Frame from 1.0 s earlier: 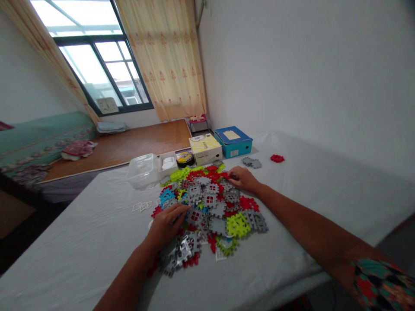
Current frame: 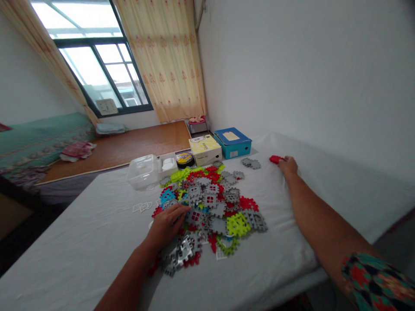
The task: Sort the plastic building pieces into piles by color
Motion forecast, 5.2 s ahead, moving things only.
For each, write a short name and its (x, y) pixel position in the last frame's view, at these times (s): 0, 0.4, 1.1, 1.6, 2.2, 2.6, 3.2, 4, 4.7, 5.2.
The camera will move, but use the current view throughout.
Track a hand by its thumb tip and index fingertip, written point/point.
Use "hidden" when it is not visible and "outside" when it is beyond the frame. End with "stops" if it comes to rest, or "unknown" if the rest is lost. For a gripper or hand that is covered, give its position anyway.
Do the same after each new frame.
red gear piece: (263, 159) (275, 158) stops
grey square piece: (211, 189) (211, 189) (211, 189) (215, 186) (244, 164) (247, 162) stops
grey toothed piece: (255, 165) (255, 165) (255, 165) (255, 165) (249, 168) (246, 169) (242, 166) stops
grey gear piece: (238, 175) (238, 175) (238, 175) (238, 175) (238, 175) (238, 175) (238, 175) (249, 165) (257, 165) (261, 165)

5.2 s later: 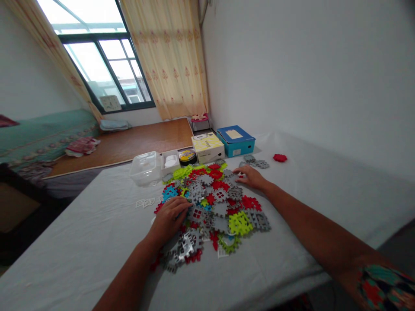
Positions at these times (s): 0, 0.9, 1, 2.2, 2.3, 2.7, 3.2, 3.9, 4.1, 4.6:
grey plastic piece: (233, 178) (237, 176) (237, 176) (266, 163) (264, 162) (260, 161) (256, 162) (256, 162) hidden hidden
grey gear piece: (228, 173) (228, 173) (228, 173) (228, 173) (228, 173) (228, 173) (228, 173) (229, 174) (237, 164) (244, 162)
right hand: (236, 181)/(233, 174) (236, 182)/(237, 177) (237, 182)/(238, 179) (264, 167)/(266, 161) (263, 167)/(264, 160) (262, 164)/(264, 160) (232, 177)/(226, 170) (233, 179)/(229, 176) (240, 166)/(237, 164) (244, 164)/(242, 159)

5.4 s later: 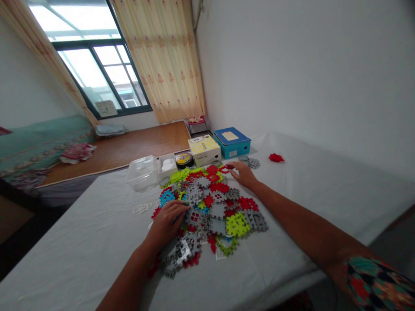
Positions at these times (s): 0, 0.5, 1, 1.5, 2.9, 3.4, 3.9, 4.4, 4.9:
red toothed piece: (225, 169) (273, 161) hidden hidden hidden hidden hidden hidden hidden
red gear piece: (222, 187) (222, 187) (222, 187) (222, 187) (275, 161) (275, 163) (275, 163) (275, 163) hidden
red plastic piece: hidden hidden hidden hidden hidden hidden (223, 184) (244, 165) (278, 162)
right hand: (231, 171)/(226, 166) (276, 163)/(278, 159) unknown

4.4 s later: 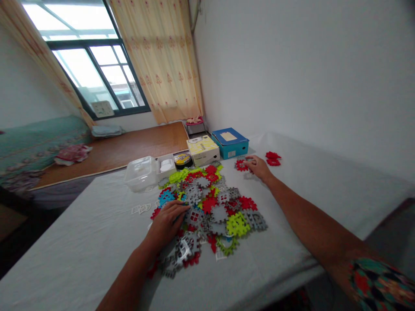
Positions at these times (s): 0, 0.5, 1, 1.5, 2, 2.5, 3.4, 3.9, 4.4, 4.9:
red plastic piece: (242, 165) (276, 162) (274, 162) (272, 162) (272, 162) (272, 162) hidden hidden hidden hidden
red square window piece: hidden hidden hidden (213, 178) (213, 178) (215, 177) (290, 158) (282, 159) stops
small red gear piece: hidden hidden hidden hidden hidden hidden (216, 179) (216, 179) (216, 179) (222, 171)
right hand: (244, 162)/(244, 160) (279, 158)/(280, 160) (268, 156)/(266, 159) (219, 183)/(213, 173) (217, 187)/(206, 169) (219, 186)/(210, 174) (287, 161)/(295, 154) (281, 164)/(287, 158) (238, 167)/(234, 160) (225, 177)/(222, 165)

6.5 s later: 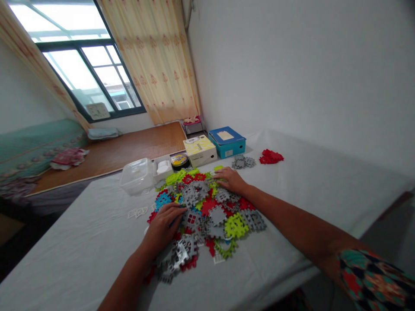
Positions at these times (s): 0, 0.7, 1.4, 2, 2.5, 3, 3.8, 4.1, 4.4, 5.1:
grey toothed piece: (219, 179) (234, 175) (238, 163) hidden hidden hidden hidden hidden hidden hidden
grey lattice piece: hidden hidden (201, 197) (190, 209) (237, 162) (237, 161) hidden hidden hidden hidden
lime green square piece: (219, 168) (219, 168) (219, 168) (219, 168) (219, 168) (219, 168) (219, 168) (219, 168) (221, 175) (214, 177)
left hand: (181, 216)/(187, 211) (181, 217)/(187, 211) (183, 213)/(183, 198) (188, 215)/(189, 211) (183, 210)/(184, 211) (188, 215)/(189, 206) (187, 215)/(193, 210) stops
right hand: (216, 183)/(213, 179) (233, 168)/(234, 168) (207, 196)/(202, 194) (199, 213)/(195, 205) (238, 157)/(239, 158) (211, 185)/(205, 183) (244, 158)/(244, 153) (219, 176)/(217, 170) (224, 176)/(221, 175) (220, 181)/(216, 175)

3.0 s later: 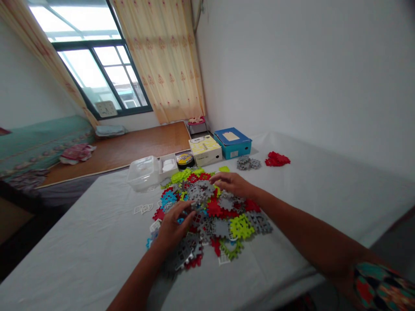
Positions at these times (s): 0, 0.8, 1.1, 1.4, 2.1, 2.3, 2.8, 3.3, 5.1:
lime green square piece: (224, 169) (224, 169) (224, 169) (226, 175) (219, 177) (218, 177) (228, 178) (232, 175) (304, 175)
left hand: (193, 213)/(194, 204) (192, 213)/(198, 208) (192, 215)/(198, 211) (191, 216)/(197, 211) (188, 214)/(195, 210) (188, 214)/(195, 210) (173, 205)/(178, 199) (159, 201)/(163, 196) (149, 204)/(150, 201)
right hand: (217, 184)/(211, 182) (250, 160)/(249, 154) (224, 177)/(222, 170) (229, 177)/(226, 175) (225, 181)/(221, 176) (224, 178)/(222, 176) (231, 175)/(229, 175) (234, 176)/(235, 177) (284, 157)/(281, 153)

